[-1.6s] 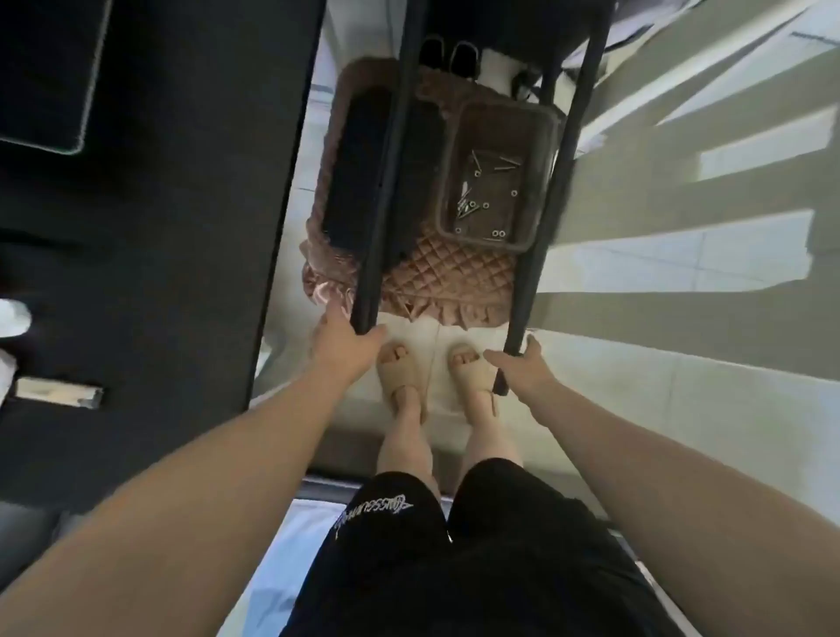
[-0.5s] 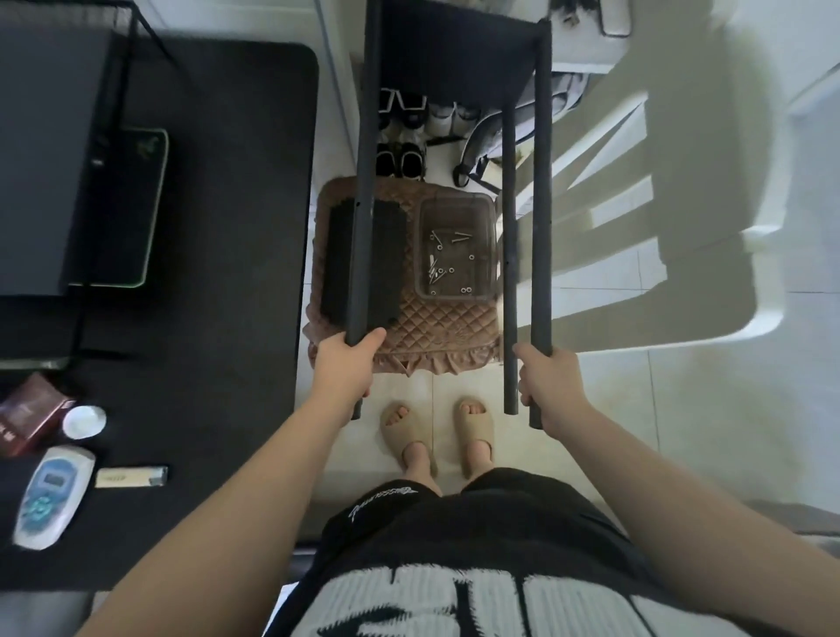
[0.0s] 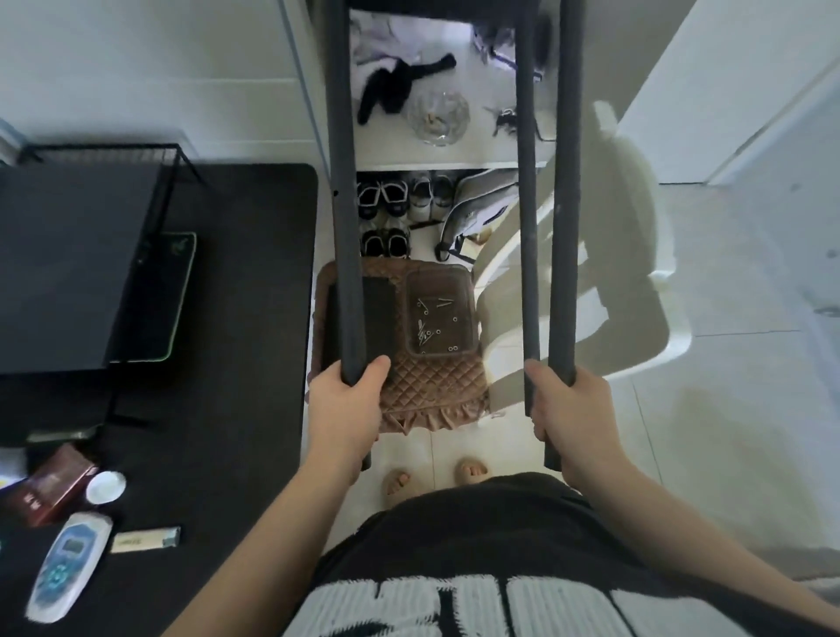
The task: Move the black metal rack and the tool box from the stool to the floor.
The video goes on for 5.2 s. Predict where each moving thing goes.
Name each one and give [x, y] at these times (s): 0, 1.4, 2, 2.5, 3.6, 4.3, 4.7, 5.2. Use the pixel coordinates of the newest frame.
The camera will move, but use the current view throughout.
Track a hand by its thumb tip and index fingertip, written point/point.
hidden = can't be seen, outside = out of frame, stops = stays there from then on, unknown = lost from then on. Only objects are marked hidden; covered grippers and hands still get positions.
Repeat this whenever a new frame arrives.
black metal rack with four poles: [449, 13] outside [743, 428] [674, 430] stops
left hand: [380, 358]/[375, 391] outside [824, 392]/[834, 395] [783, 383]/[787, 382] outside outside [742, 270]/[714, 215] [462, 301]/[443, 269]
right hand: [530, 365]/[536, 393] outside outside [839, 488]/[827, 484] outside outside [835, 260]/[818, 205] [501, 280]/[493, 246]

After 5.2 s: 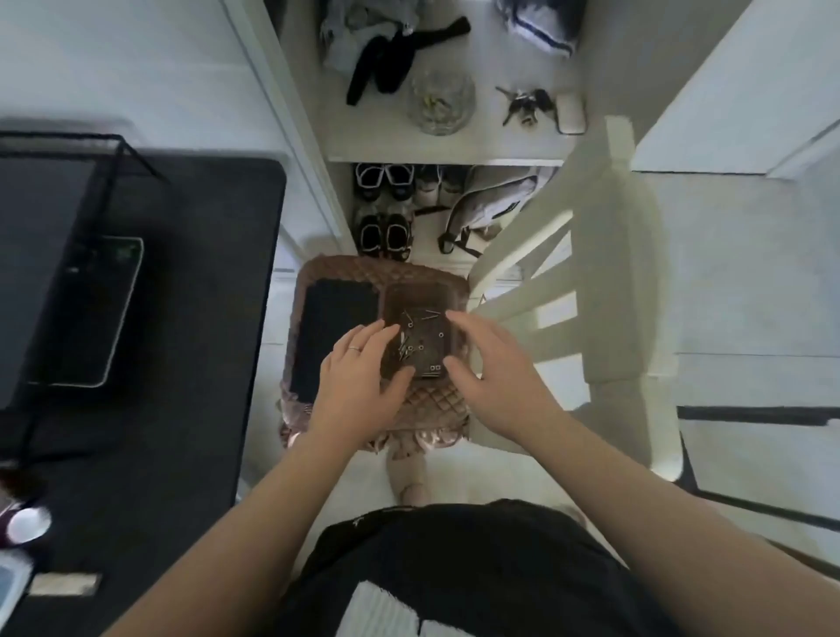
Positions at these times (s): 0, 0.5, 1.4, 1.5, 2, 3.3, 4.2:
translucent plastic tool box with screws: [423, 335] [423, 335] [394, 313] [391, 288] [494, 82] outside [650, 540]
left hand: [409, 368]/[394, 325] [389, 372]/[366, 361] [355, 350]/[345, 346] [347, 329]/[337, 324] [391, 161]/[379, 146] outside [609, 492]/[617, 497]
right hand: [449, 358]/[446, 311] [434, 369]/[443, 352] [437, 348]/[431, 343] [439, 328]/[435, 320] [571, 200]/[576, 172] outside [655, 599]/[656, 598]

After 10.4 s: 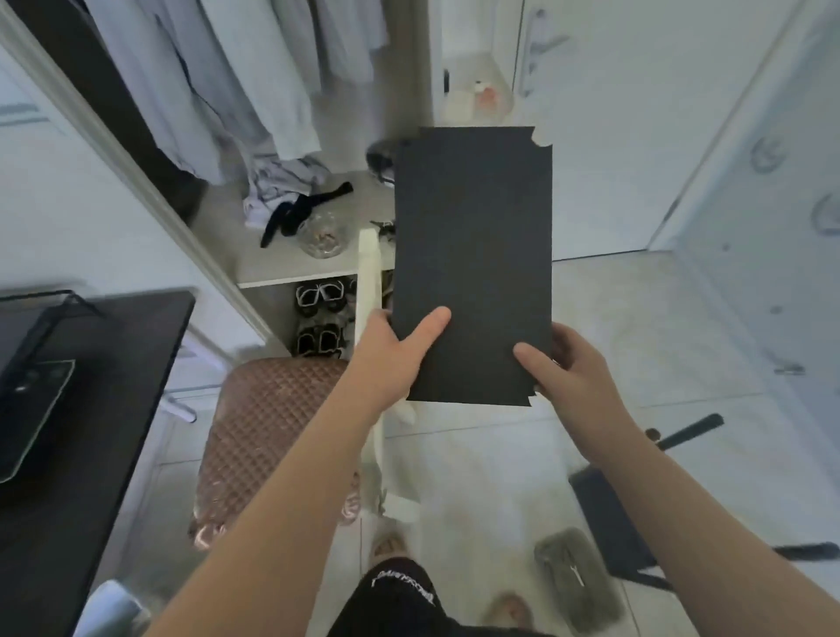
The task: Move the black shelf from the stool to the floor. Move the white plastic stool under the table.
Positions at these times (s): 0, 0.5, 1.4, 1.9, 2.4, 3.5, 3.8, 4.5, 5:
black shelf panel with notched corners: [472, 265] [537, 410] [523, 490] [525, 485] [525, 491] [525, 491] [525, 491] [525, 491] hidden
white chair with brown quilted cushion: [335, 427] [335, 427] [335, 427] [335, 427] [335, 427] [335, 427] [335, 427] [335, 427] [357, 416]
left hand: [447, 311]/[417, 314] [514, 422]/[495, 442] [517, 498]/[507, 511] [524, 512]/[517, 513] [512, 522]/[497, 505] [488, 461]/[459, 413] [442, 419]/[410, 363] [323, 369]/[298, 356] [332, 385]/[321, 400]
right hand: [517, 347]/[522, 327] [561, 442]/[558, 447] [545, 509]/[549, 507] [554, 512]/[557, 509] [541, 515]/[552, 501] [512, 462]/[507, 415] [471, 387]/[458, 336] [328, 315]/[304, 297] [329, 340]/[323, 340]

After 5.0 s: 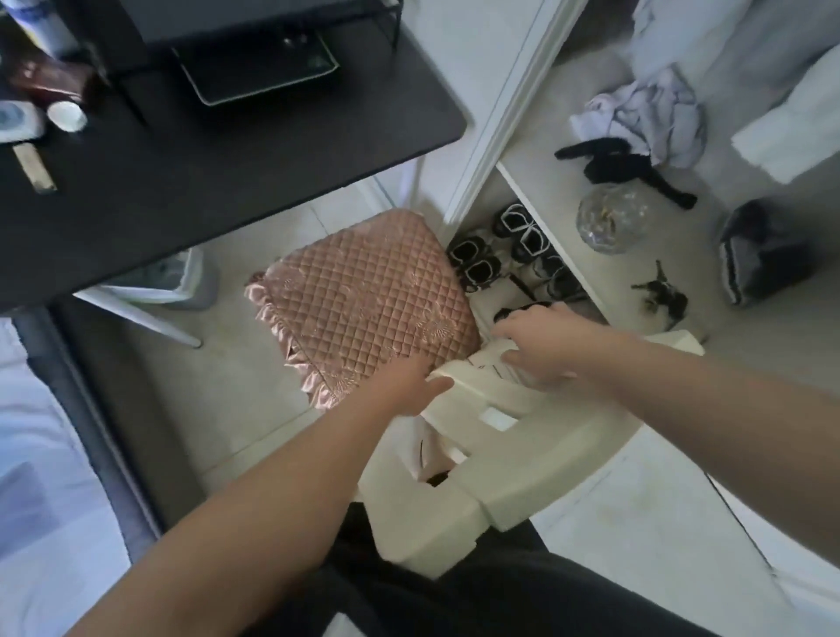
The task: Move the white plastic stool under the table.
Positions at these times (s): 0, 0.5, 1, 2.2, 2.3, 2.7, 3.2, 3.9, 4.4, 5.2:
white chair with brown quilted cushion: [427, 381] [420, 387] [421, 401] [361, 319] [360, 317] [371, 319] [372, 304] [351, 278] stops
left hand: [450, 377]/[426, 361] [442, 382]/[425, 396] [436, 406]/[434, 417] [332, 268]/[334, 281] [322, 262]/[326, 275] [296, 245]/[299, 265] [310, 230]/[308, 256] [296, 145]/[277, 146] [236, 107]/[214, 38] [473, 165]/[548, 53]
right hand: [501, 349]/[494, 332] [481, 366]/[484, 359] [483, 386]/[487, 399] [379, 245]/[384, 258] [368, 237]/[377, 249] [342, 223]/[352, 239] [350, 212]/[368, 224] [335, 120]/[316, 88] [296, 69]/[302, 11] [557, 202]/[627, 149]

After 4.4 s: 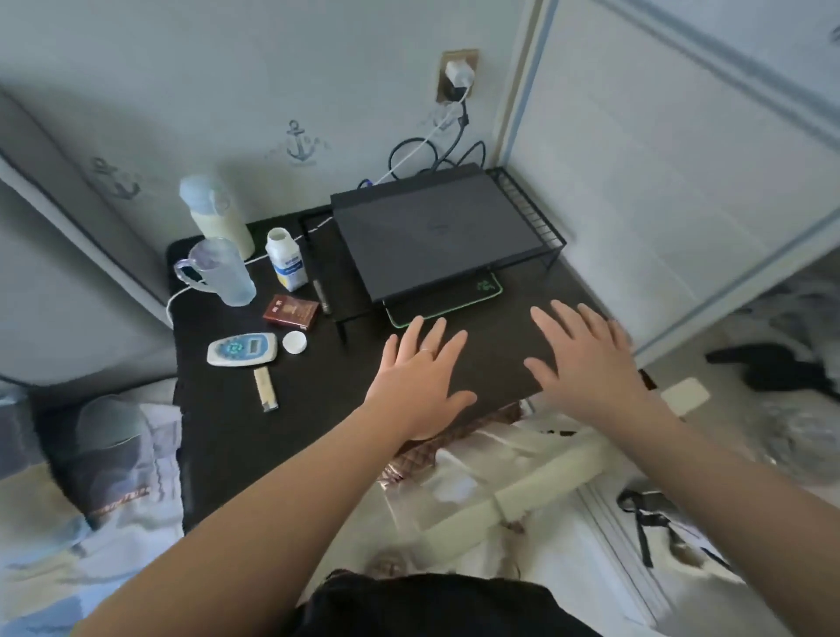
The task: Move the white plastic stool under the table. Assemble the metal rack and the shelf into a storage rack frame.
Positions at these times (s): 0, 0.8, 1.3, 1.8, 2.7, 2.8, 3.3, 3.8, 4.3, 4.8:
left hand: [474, 387]/[461, 325] outside outside outside outside outside outside outside outside outside
right hand: [529, 354]/[537, 305] outside outside outside outside outside outside outside outside outside

